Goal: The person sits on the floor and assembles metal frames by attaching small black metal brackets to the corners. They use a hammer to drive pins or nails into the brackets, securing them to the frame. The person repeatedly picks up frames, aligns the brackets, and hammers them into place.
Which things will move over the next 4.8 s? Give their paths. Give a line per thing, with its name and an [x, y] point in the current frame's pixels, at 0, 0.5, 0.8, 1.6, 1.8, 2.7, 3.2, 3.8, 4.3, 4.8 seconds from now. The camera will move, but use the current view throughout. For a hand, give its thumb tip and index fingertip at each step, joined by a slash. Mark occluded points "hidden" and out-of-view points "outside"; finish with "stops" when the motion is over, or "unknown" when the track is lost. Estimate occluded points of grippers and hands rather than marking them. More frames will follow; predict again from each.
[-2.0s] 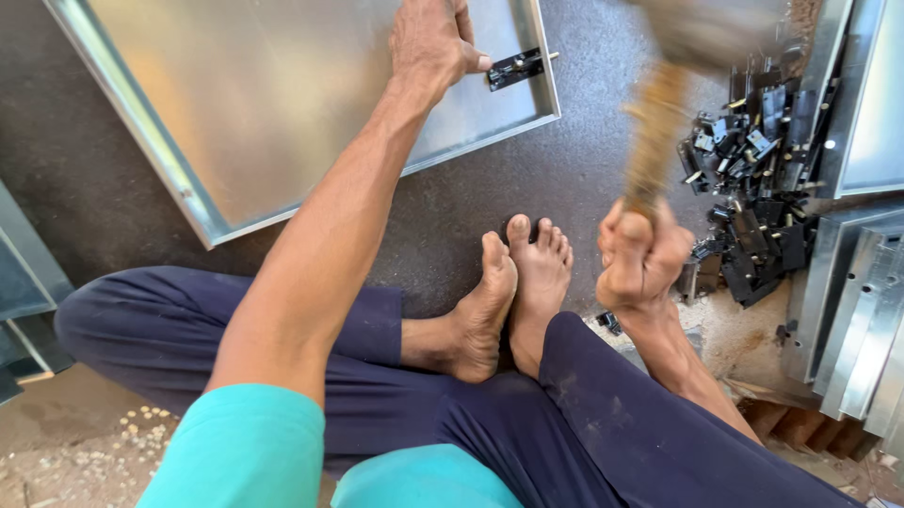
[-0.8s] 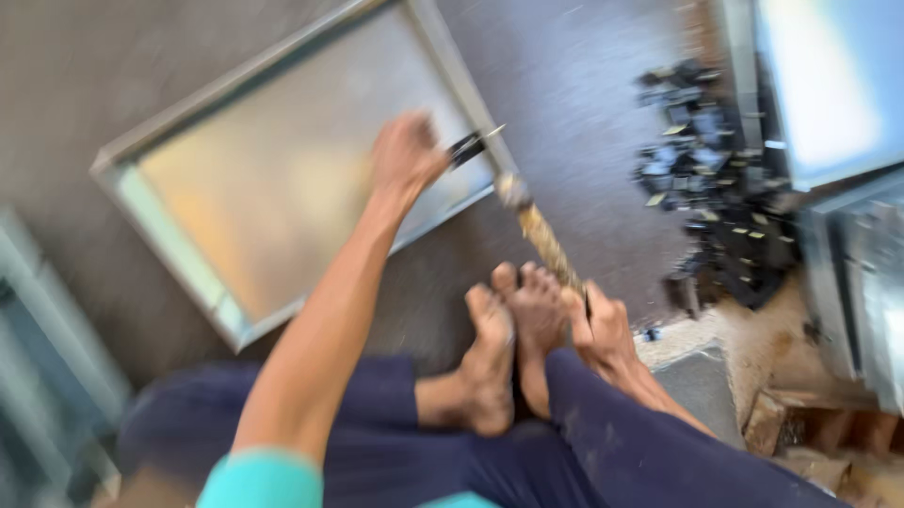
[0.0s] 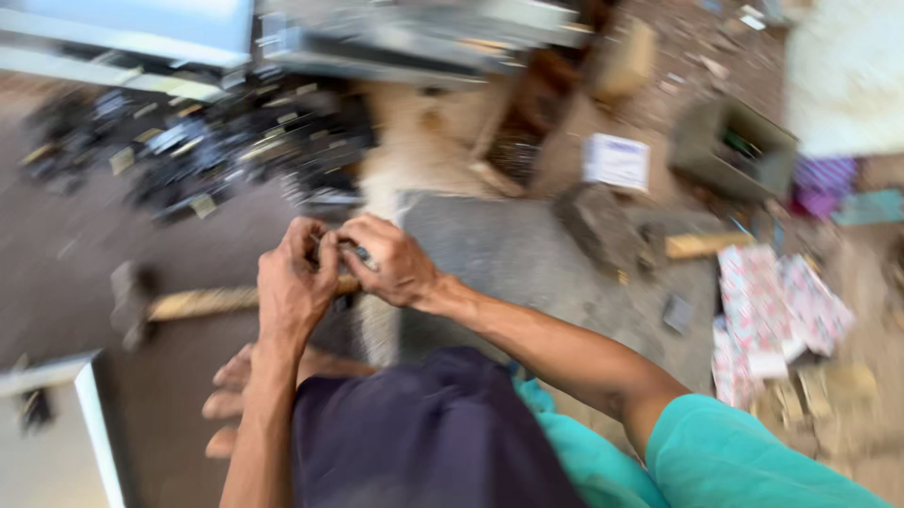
shallow rectangular sheet-metal frame: [49, 444] [49, 444] [49, 444] [49, 444] [49, 444] outside outside outside outside outside
black latch bracket with pin: [34, 406] [34, 406] [34, 406] [34, 406] [34, 406] outside outside outside outside outside
long thin pointed file: hidden hidden hidden [748, 138] [605, 145] outside outside outside outside outside
left hand: [334, 230]/[323, 231] [435, 294]/[485, 260] [447, 288]/[498, 251] [460, 265]/[498, 231] [502, 244]/[493, 189] outside outside outside outside outside
right hand: [349, 251]/[345, 237] [708, 155]/[716, 127] [729, 148]/[714, 133] [781, 102]/[776, 101] [691, 58]/[677, 59] outside outside outside outside outside

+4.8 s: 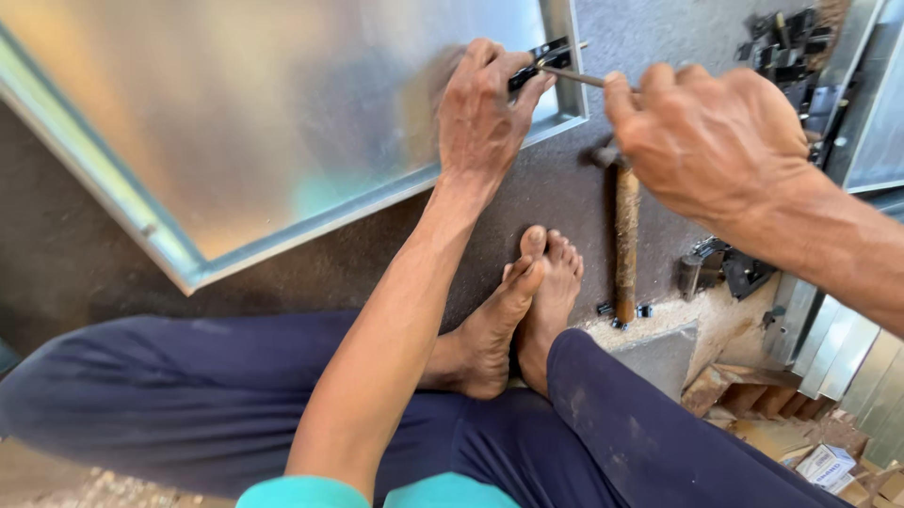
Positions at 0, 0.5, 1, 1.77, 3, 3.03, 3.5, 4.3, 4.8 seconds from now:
shallow rectangular sheet-metal frame: [282, 92] [282, 82] [285, 98] [291, 68] outside outside [176, 44] [232, 68] [232, 68]
black latch bracket with pin: [541, 62] [551, 62] [546, 73] [565, 89] hidden hidden outside outside outside
long thin pointed file: [582, 78] [596, 57] [569, 81] [695, 150] [747, 402] stops
left hand: [551, 78]/[527, 59] [551, 82]/[530, 63] [554, 86]/[526, 68] [540, 89]/[517, 75] outside outside [474, 270]/[467, 243] [527, 192]/[523, 177] [525, 176]/[523, 160]
right hand: [636, 128]/[624, 79] [649, 88]/[653, 73] [648, 101]/[671, 118] [707, 192]/[704, 174] [531, 180]/[594, 93] [534, 176]/[598, 88] [477, 190]/[481, 154] [740, 145]/[751, 123] [626, 187]/[611, 184]

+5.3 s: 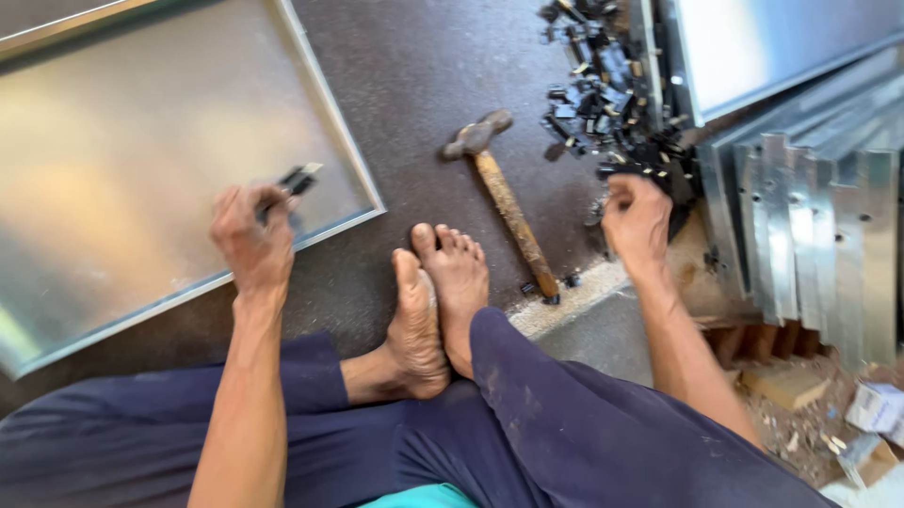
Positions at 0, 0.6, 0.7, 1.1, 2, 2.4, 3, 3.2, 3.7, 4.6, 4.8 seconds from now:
black latch bracket with pin: [288, 189] [293, 177] [295, 177] [288, 183] [299, 189] [299, 189] [299, 189] [299, 189] [302, 173] [282, 192] [310, 200]
slim silver metal punch: hidden hidden hidden hidden [561, 248] [566, 183] stops
left hand: [290, 194]/[277, 190] [293, 200]/[287, 187] [294, 201]/[286, 187] [345, 187]/[338, 172] [559, 162]/[582, 142] [587, 195]/[607, 183] [564, 126]/[592, 83] [532, 127]/[562, 91] [374, 203]/[359, 178] [276, 208]/[264, 191] [300, 218]/[295, 199]
right hand: [614, 190]/[613, 177] [609, 226]/[621, 210] [598, 212]/[603, 196] [584, 216]/[593, 200] [567, 264]/[569, 255] [583, 250]/[594, 228] [556, 217]/[588, 197] [557, 189]/[570, 164] [544, 167]/[553, 152] [549, 137]/[555, 143] [563, 134]/[566, 130]

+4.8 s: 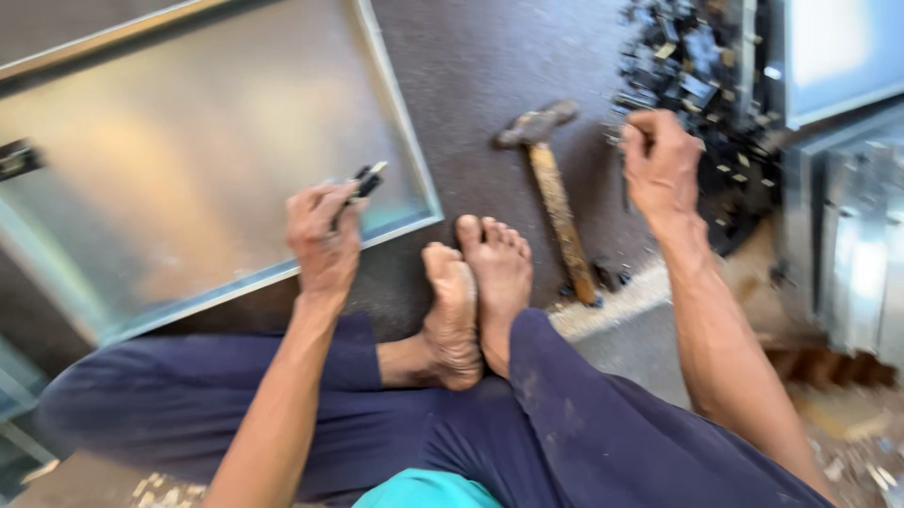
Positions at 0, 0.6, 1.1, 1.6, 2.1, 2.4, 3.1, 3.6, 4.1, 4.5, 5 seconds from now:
wooden-handled hammer: [555, 202] [555, 202] [555, 202] [555, 202] [555, 202] [555, 202] [469, 101] [424, 69] [734, 89] [778, 101] [620, 81]
shallow rectangular sheet-metal frame: [198, 162] [198, 162] [198, 162] [198, 162] [212, 159] [217, 140] stops
black latch bracket with pin: [363, 185] [364, 186] [344, 76] [352, 35] [344, 26] [349, 22] [358, 33] [353, 31] outside stops
slim silver metal punch: [624, 190] [624, 190] [624, 190] [624, 190] [624, 190] [624, 190] [624, 190] [624, 190] [624, 190] [637, 179] outside
short thick dark steel cylinder: [605, 278] [612, 258] [612, 133] [606, 146] [601, 158] stops
left hand: [354, 203]/[350, 184] [362, 204]/[350, 185] [332, 87]/[325, 83] [353, 64]/[332, 32] [347, 59]/[331, 34] [350, 56]/[336, 34] [359, 56]/[345, 42] [346, 50]/[341, 50] [560, 171]/[584, 159] [618, 156]/[618, 151] outside
right hand: [630, 125]/[634, 121] [609, 266]/[618, 248] [580, 117]/[586, 101] [402, 14]/outside [375, 51]/[387, 48] [396, 68]/[409, 55] [497, 160]/[505, 172] [455, 123]/[477, 151] [710, 164]/[676, 195] [748, 182]/[704, 206] [619, 172]/[603, 202]

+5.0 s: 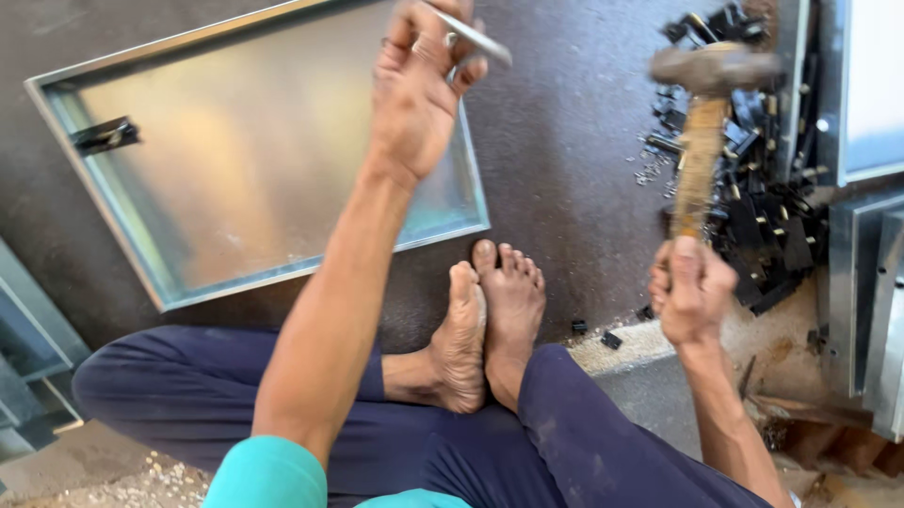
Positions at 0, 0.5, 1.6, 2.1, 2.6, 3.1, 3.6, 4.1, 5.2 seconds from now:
wooden-handled hammer: [702, 148] [583, 154] [741, 84] [871, 166] [591, 154] [583, 46] [555, 74] [616, 239] [616, 239]
black latch bracket with pin: [105, 135] [105, 135] [105, 135] [105, 135] [105, 135] [105, 135] [105, 135] [105, 135] [65, 154]
black latch bracket with pin: [448, 34] [448, 34] [448, 34] [448, 34] [448, 34] [448, 34] [448, 34] [443, 60] hidden
slim silver metal punch: [469, 34] outside hidden hidden [693, 265] stops
short thick dark steel cylinder: [668, 226] [668, 226] [668, 226] [716, 153] outside [455, 3] outside hidden [653, 194]
left hand: [441, 35]/[441, 30] [450, 5]/outside [500, 72]/[516, 41] [689, 179]/[709, 154] [444, 15]/outside [455, 6]/outside outside [447, 57]/[438, 42] [337, 217]/[316, 225]
right hand: [685, 243]/[661, 267] [601, 225]/[596, 258] [732, 186]/[703, 225] [817, 255]/[773, 283] [605, 223]/[602, 257] [557, 149]/[561, 178] [562, 154]/[569, 181] [670, 215]/[683, 208] [506, 119]/[500, 94]

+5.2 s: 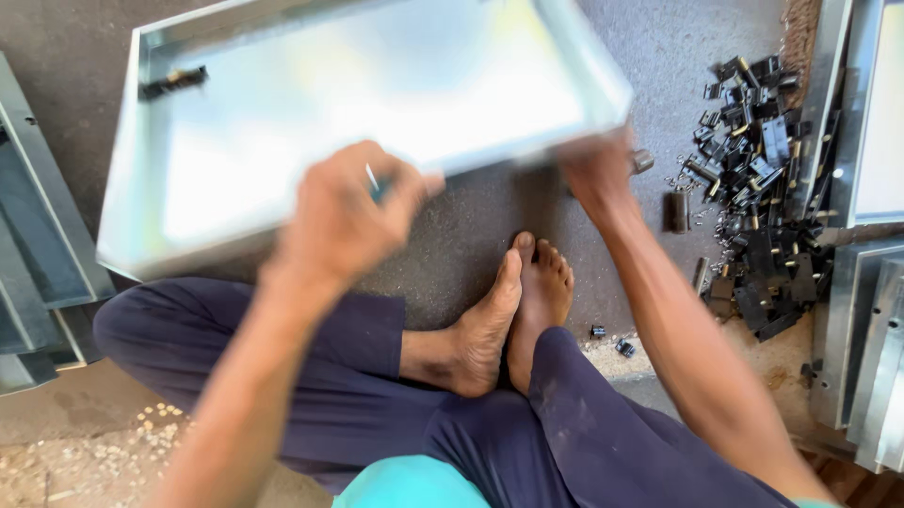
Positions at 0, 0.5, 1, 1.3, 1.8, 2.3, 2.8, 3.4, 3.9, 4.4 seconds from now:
wooden-handled hammer: [640, 164] [648, 219] [578, 112] [562, 117] [582, 91] [596, 93] [556, 122] [688, 43] [855, 92] [638, 117]
shallow rectangular sheet-metal frame: [353, 120] [365, 118] [371, 129] [374, 134] [381, 138] [382, 131] [377, 135] [385, 130] [395, 122] [371, 141]
black latch bracket with pin: [172, 83] [219, 114] stops
black latch bracket with pin: hidden [507, 17] [530, 31] [538, 37] [522, 46] [524, 42] [527, 43] [521, 42] [530, 30] [518, 33]
left hand: [428, 174]/[403, 181] [456, 228]/[440, 224] unknown
right hand: [564, 118]/[564, 93] [658, 266]/[688, 261] [596, 194]/[594, 214] [581, 185]/[586, 218] [597, 173]/[596, 209] [606, 173]/[602, 210] [582, 185]/[581, 219] [650, 164]/[624, 189] [659, 133]/[633, 154] [647, 181]/[663, 208]

